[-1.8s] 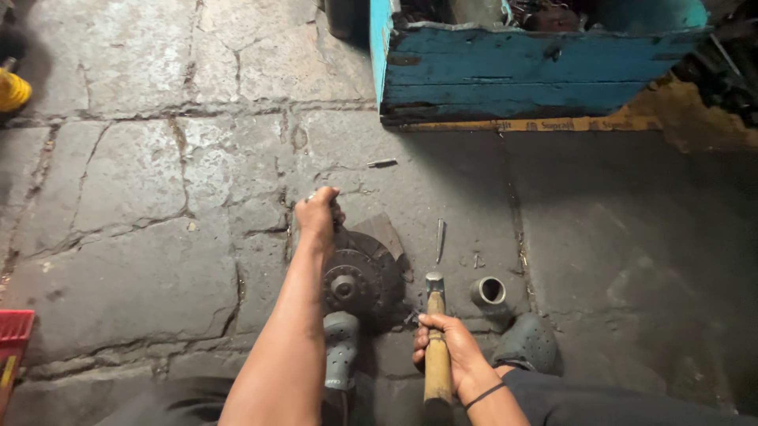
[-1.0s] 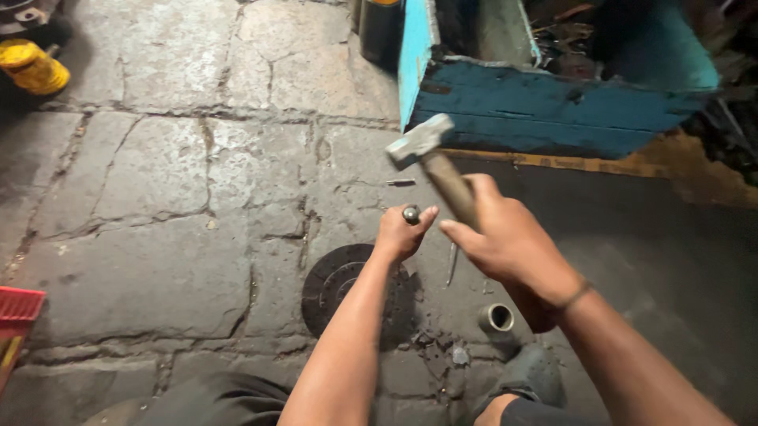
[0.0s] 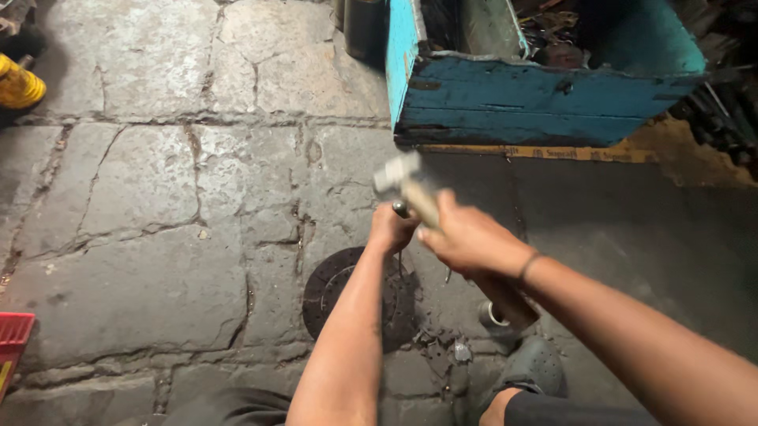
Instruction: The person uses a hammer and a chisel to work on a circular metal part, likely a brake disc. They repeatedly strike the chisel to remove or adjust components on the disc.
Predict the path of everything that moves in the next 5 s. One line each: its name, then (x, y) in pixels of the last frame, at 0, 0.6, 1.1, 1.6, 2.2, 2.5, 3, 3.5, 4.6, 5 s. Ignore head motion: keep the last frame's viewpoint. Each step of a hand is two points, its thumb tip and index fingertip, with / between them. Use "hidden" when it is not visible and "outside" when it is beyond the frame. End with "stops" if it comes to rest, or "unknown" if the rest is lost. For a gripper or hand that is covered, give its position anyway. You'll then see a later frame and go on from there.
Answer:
wooden-handled hammer: (450, 237) (471, 257) (568, 315) (637, 340) (659, 339) (677, 366) (625, 353) (602, 345) (580, 354) (536, 237)
long thin chisel with dark handle: (399, 231) (401, 237) (395, 217) (301, 271) (270, 303) (266, 303) (341, 245) (407, 215) (400, 232) (404, 231)
left hand: (419, 213)/(407, 218) (417, 214)/(409, 216) (409, 183)/(403, 208) (348, 269)/(342, 251) (330, 280)/(318, 258) (322, 282)/(314, 265) (352, 238)/(343, 229) (434, 198)/(424, 193) (421, 197)/(411, 209) (427, 201)/(414, 211)
right hand: (416, 228)/(438, 206) (436, 238)/(446, 233) (537, 269)/(524, 276) (619, 283)/(590, 273) (651, 285)/(610, 279) (656, 308)/(623, 297) (600, 301)/(576, 294) (573, 293)/(553, 291) (543, 313)/(532, 310) (511, 256)/(520, 214)

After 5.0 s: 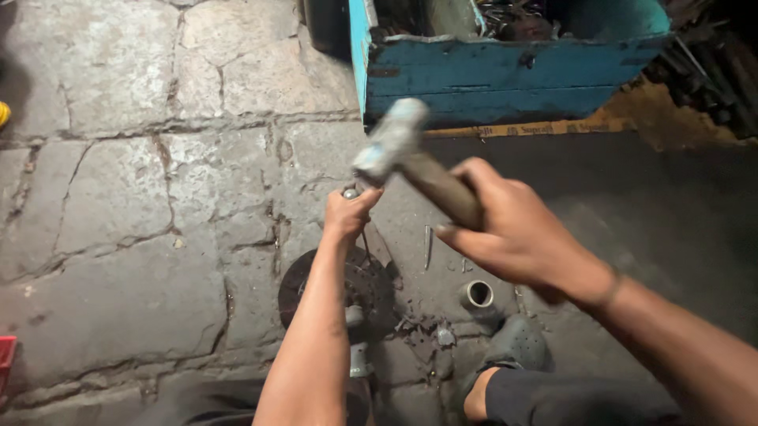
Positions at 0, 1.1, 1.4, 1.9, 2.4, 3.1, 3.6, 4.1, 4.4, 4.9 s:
wooden-handled hammer: (464, 211) (439, 232) (430, 202) (421, 207) (423, 183) (425, 212) (409, 202) (389, 195) (405, 210) (399, 218)
left hand: (378, 186)/(367, 197) (381, 197)/(373, 193) (380, 205)/(375, 213) (387, 205)/(381, 208) (380, 195)/(370, 205) (373, 194)/(366, 203) (380, 189)/(374, 195) (374, 196)/(369, 204) (374, 195)/(371, 197) (377, 200)/(371, 205)
right hand: (439, 234)/(448, 189) (415, 245)/(423, 221) (408, 220)/(419, 193) (399, 223)/(419, 198) (396, 203)/(422, 176) (383, 205)/(404, 193) (362, 198)/(381, 182) (348, 184)/(362, 154) (355, 201)/(372, 185) (356, 202)/(377, 198)

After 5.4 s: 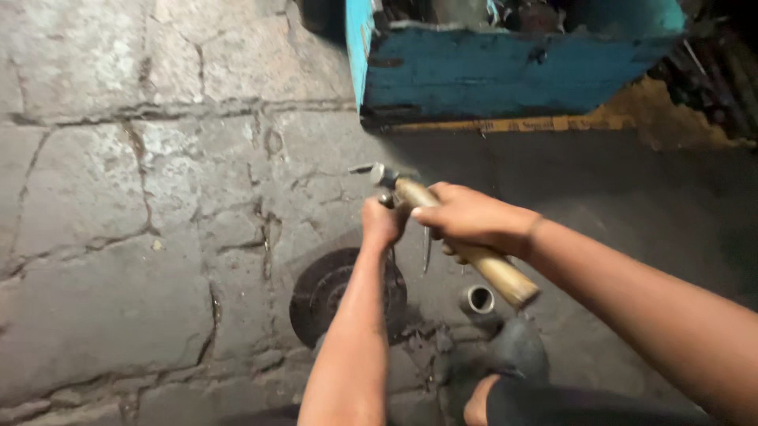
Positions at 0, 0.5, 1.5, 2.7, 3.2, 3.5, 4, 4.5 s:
wooden-handled hammer: (451, 232) (598, 341) (641, 377) (585, 372) (584, 367) (569, 361) (463, 231) (452, 251)
long thin chisel with dark handle: (390, 227) (356, 224) (301, 254) (338, 226) (342, 224) (362, 230) (388, 218) (384, 232)
dark round metal disc: (348, 301) (359, 299) (342, 313) stops
left hand: (409, 204)/(399, 210) (365, 225)/(355, 236) (311, 240)/(295, 248) (325, 189)/(329, 191) (335, 192)/(339, 192) (374, 187)/(369, 205) (410, 194)/(399, 203) (407, 195)/(401, 187)
right hand: (416, 215)/(422, 212) (576, 308)/(555, 296) (615, 329)/(585, 302) (556, 343)/(542, 324) (548, 337)/(539, 324) (533, 330)/(522, 305) (418, 217)/(423, 145) (409, 227)/(400, 169)

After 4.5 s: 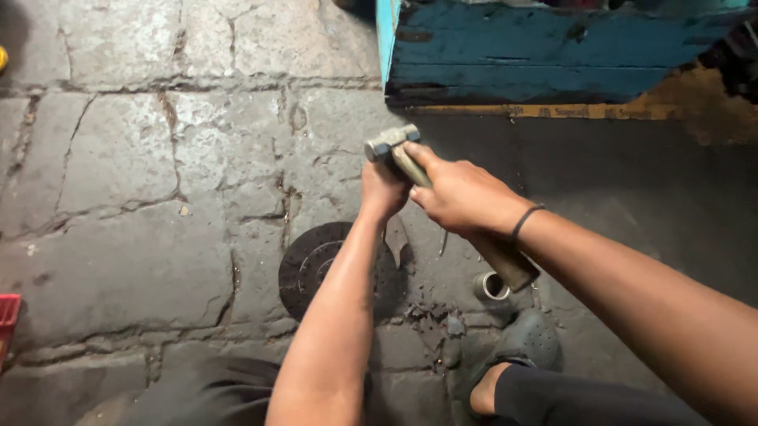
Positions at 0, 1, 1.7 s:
wooden-handled hammer: (451, 207) (429, 185) (475, 207)
long thin chisel with dark handle: (386, 195) (383, 195) (373, 187)
left hand: (410, 157)/(405, 150) (402, 165)/(397, 164) (384, 149)/(382, 167)
right hand: (408, 180)/(403, 121) (388, 167)/(388, 124) (426, 186)/(430, 142)

